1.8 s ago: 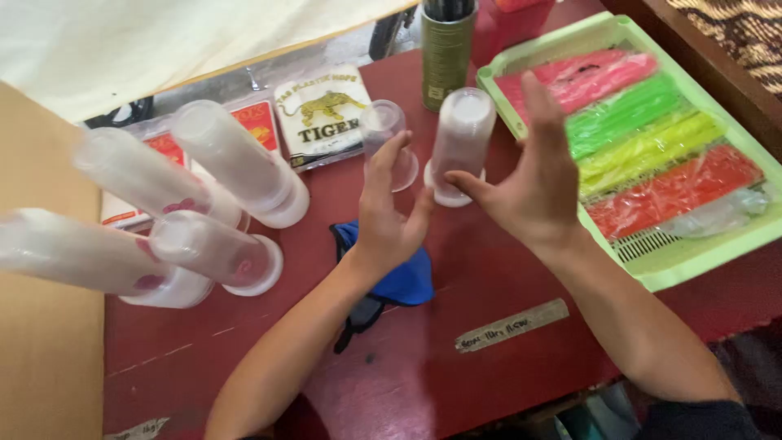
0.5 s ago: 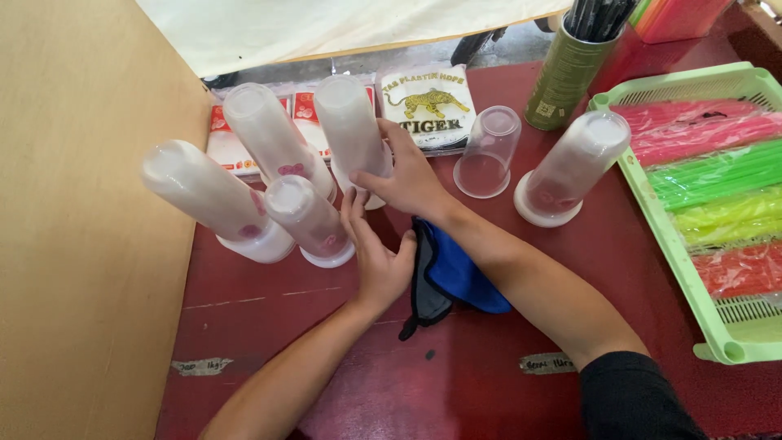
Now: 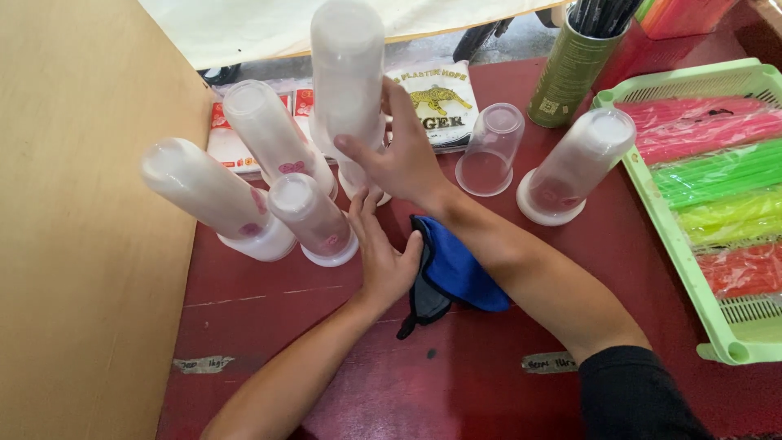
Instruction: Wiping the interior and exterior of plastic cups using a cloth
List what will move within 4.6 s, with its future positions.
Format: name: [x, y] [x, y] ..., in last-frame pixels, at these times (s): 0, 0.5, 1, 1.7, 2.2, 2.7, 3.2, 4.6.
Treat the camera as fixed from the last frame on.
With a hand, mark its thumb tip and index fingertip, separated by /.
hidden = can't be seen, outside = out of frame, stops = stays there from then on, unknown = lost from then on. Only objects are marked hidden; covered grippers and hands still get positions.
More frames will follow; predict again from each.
blue cloth with black trim: [452, 269] [452, 269] [452, 269] [476, 290] [469, 291] stops
clear plastic cup with pink sticker: hidden hidden hidden hidden [403, 197] [412, 195] [409, 198] [488, 151]
short stack of clear plastic cups: [347, 76] [429, 101] [415, 184] [395, 198] [404, 207] stops
left hand: [414, 233]/[379, 191] [415, 235]/[380, 197] [436, 261]/[428, 258] [407, 237]/[362, 189] [420, 241]/[374, 190] [424, 239]/[382, 187] [428, 242]/[382, 187] [426, 237]/[382, 194]
right hand: [339, 138]/[367, 81] [401, 162]/[448, 107] [407, 227]/[433, 176] [430, 258]/[423, 198] [397, 233]/[414, 157] [402, 219]/[423, 162] [403, 222]/[423, 165] [471, 189]/[504, 131]

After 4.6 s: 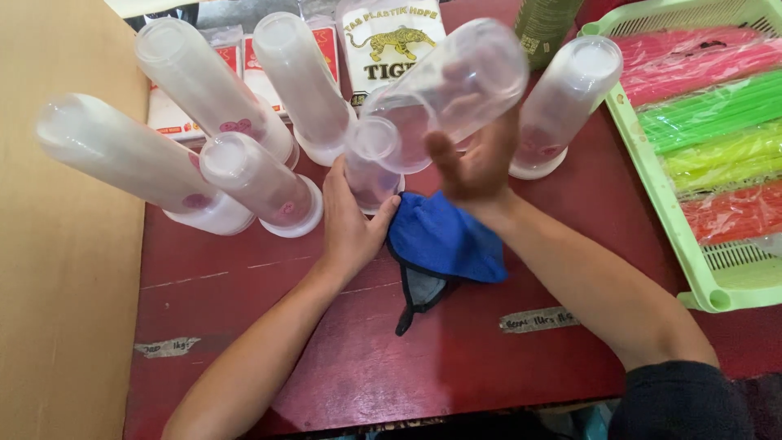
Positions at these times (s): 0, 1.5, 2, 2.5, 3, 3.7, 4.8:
blue cloth with black trim: [442, 247] [442, 247] [456, 255] [462, 219] [445, 187] [440, 200] [436, 208]
clear plastic cup with pink sticker: [450, 93] [408, 189] [403, 197] [408, 195] [420, 206] [412, 213] [404, 227]
short stack of clear plastic cups: [374, 164] [337, 169] stops
left hand: [395, 199]/[344, 154] [423, 235]/[374, 168] [425, 231]/[378, 163] [420, 228]/[396, 161] [419, 226]/[417, 176] [391, 202]/[419, 178] [382, 197]/[394, 162]
right hand: [431, 139]/[469, 69] [398, 231]/[406, 140] [433, 199]/[433, 188] [451, 150]/[449, 136] [426, 192]/[433, 181] [421, 213]/[419, 189] [414, 206]/[419, 185]

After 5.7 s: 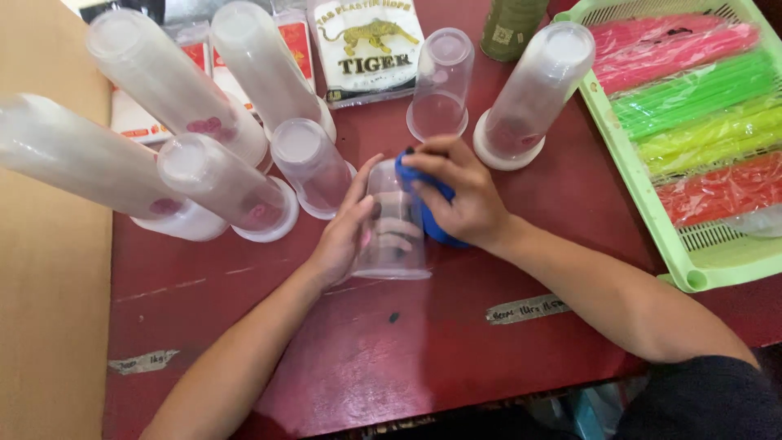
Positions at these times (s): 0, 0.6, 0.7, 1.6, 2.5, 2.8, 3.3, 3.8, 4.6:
blue cloth with black trim: [433, 198] [418, 206] [418, 197] [419, 194] [422, 202] [437, 207] [417, 207] [418, 209] [421, 236]
clear plastic cup with pink sticker: [393, 221] [390, 246] [391, 240] [392, 232] [388, 227] [385, 223] [387, 221] [388, 225] [390, 230]
left hand: [372, 198]/[380, 155] [377, 192]/[389, 167] [374, 189]/[392, 174] [381, 194]/[394, 162] [367, 189]/[391, 171] [363, 191]/[383, 164] [371, 196]/[383, 167] [371, 197]/[393, 176] [370, 202]/[391, 181]
right hand: [415, 178]/[405, 159] [404, 208]/[397, 192] [403, 199]/[399, 179] [407, 198]/[402, 180] [401, 202]/[397, 177] [412, 185]/[407, 165] [402, 199]/[389, 185] [406, 214]/[397, 200] [396, 251]/[387, 238]

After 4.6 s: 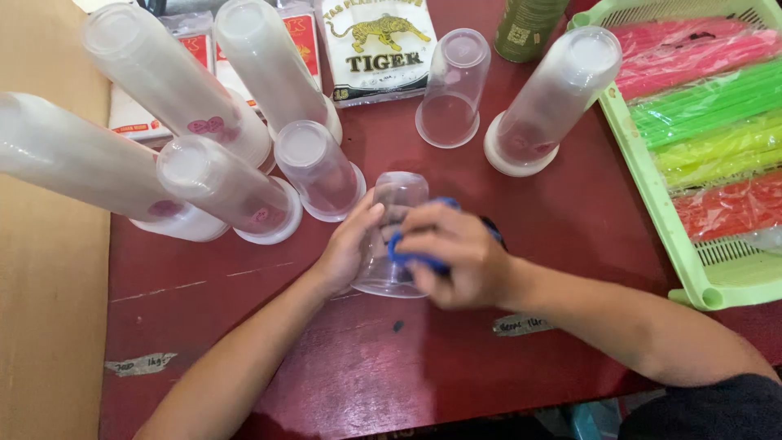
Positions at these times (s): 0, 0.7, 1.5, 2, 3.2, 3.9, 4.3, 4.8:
blue cloth with black trim: [430, 248] [440, 210] [450, 217] [454, 202] [472, 182] [438, 209] [446, 239] [452, 233]
clear plastic cup with pink sticker: [396, 236] [404, 233] [408, 237] [409, 225] [399, 228] [390, 218] [385, 210] [399, 218]
left hand: [376, 207]/[398, 185] [406, 229]/[388, 159] [442, 253]/[422, 200] [441, 223]/[424, 185] [450, 250]/[410, 190] [428, 236]/[395, 175] [423, 233]/[378, 169] [425, 241]/[394, 168]
right hand: [404, 264]/[394, 249] [427, 219]/[419, 202] [435, 245]/[418, 226] [432, 219]/[420, 207] [417, 216]/[399, 216] [405, 223]/[398, 214] [424, 183]/[415, 175] [433, 189]/[425, 177]

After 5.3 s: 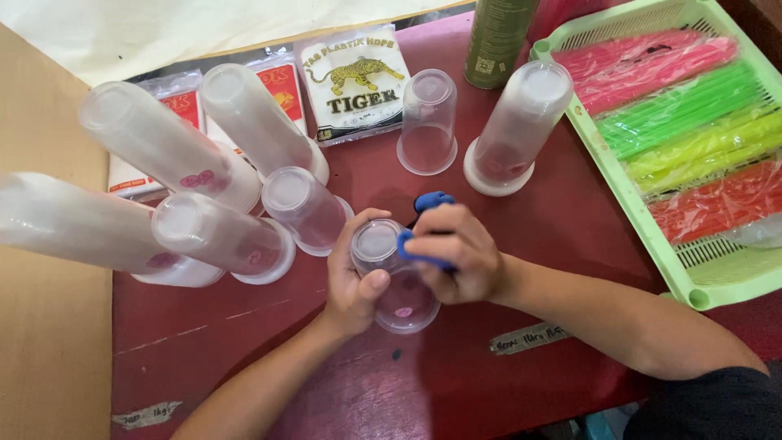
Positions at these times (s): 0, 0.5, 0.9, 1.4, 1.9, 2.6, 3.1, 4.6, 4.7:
blue cloth with black trim: [428, 235] [429, 235] [425, 239] [426, 245] [428, 260] [433, 240] [436, 234] [431, 263] [436, 251]
clear plastic cup with pink sticker: [393, 273] [391, 274] [389, 270] [389, 270] [387, 270] [387, 249] [390, 245] [388, 235] [389, 233]
left hand: [386, 279]/[386, 215] [388, 274]/[393, 215] [396, 276]/[389, 213] [399, 277]/[387, 215] [390, 274]/[377, 215] [416, 266]/[374, 206] [427, 271]/[379, 219] [419, 277]/[375, 223] [422, 276]/[378, 222]
right hand: [414, 264]/[405, 245] [420, 275]/[405, 268] [422, 269]/[405, 252] [420, 270]/[405, 253] [412, 255]/[403, 247] [397, 260]/[399, 248] [408, 253]/[414, 235] [402, 248]/[401, 230] [420, 213]/[415, 196]

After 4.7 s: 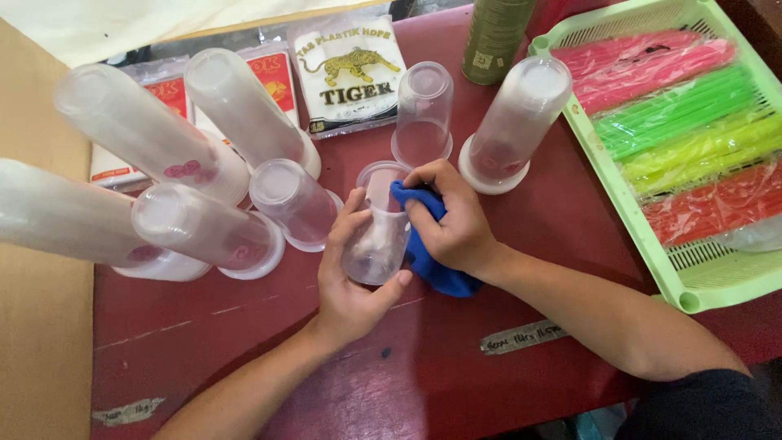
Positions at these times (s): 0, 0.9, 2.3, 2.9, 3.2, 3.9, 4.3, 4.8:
blue cloth with black trim: [428, 244] [418, 257] [431, 244] [432, 246] [431, 248] [412, 292] [418, 288] [419, 284]
clear plastic cup with pink sticker: [380, 225] [384, 226] [371, 254] [365, 253] [370, 260] [370, 250] stops
left hand: [412, 269]/[369, 213] [422, 280]/[375, 225] [404, 306]/[368, 249] [390, 309]/[354, 242] [409, 300]/[368, 256] [396, 289]/[365, 236] [388, 301]/[365, 235] [394, 293]/[368, 237]
right hand: [412, 205]/[407, 187] [398, 280]/[398, 265] [407, 207]/[397, 201] [408, 211]/[399, 209] [404, 206]/[394, 201] [389, 278]/[374, 272] [392, 274]/[376, 262] [394, 258]/[377, 240]

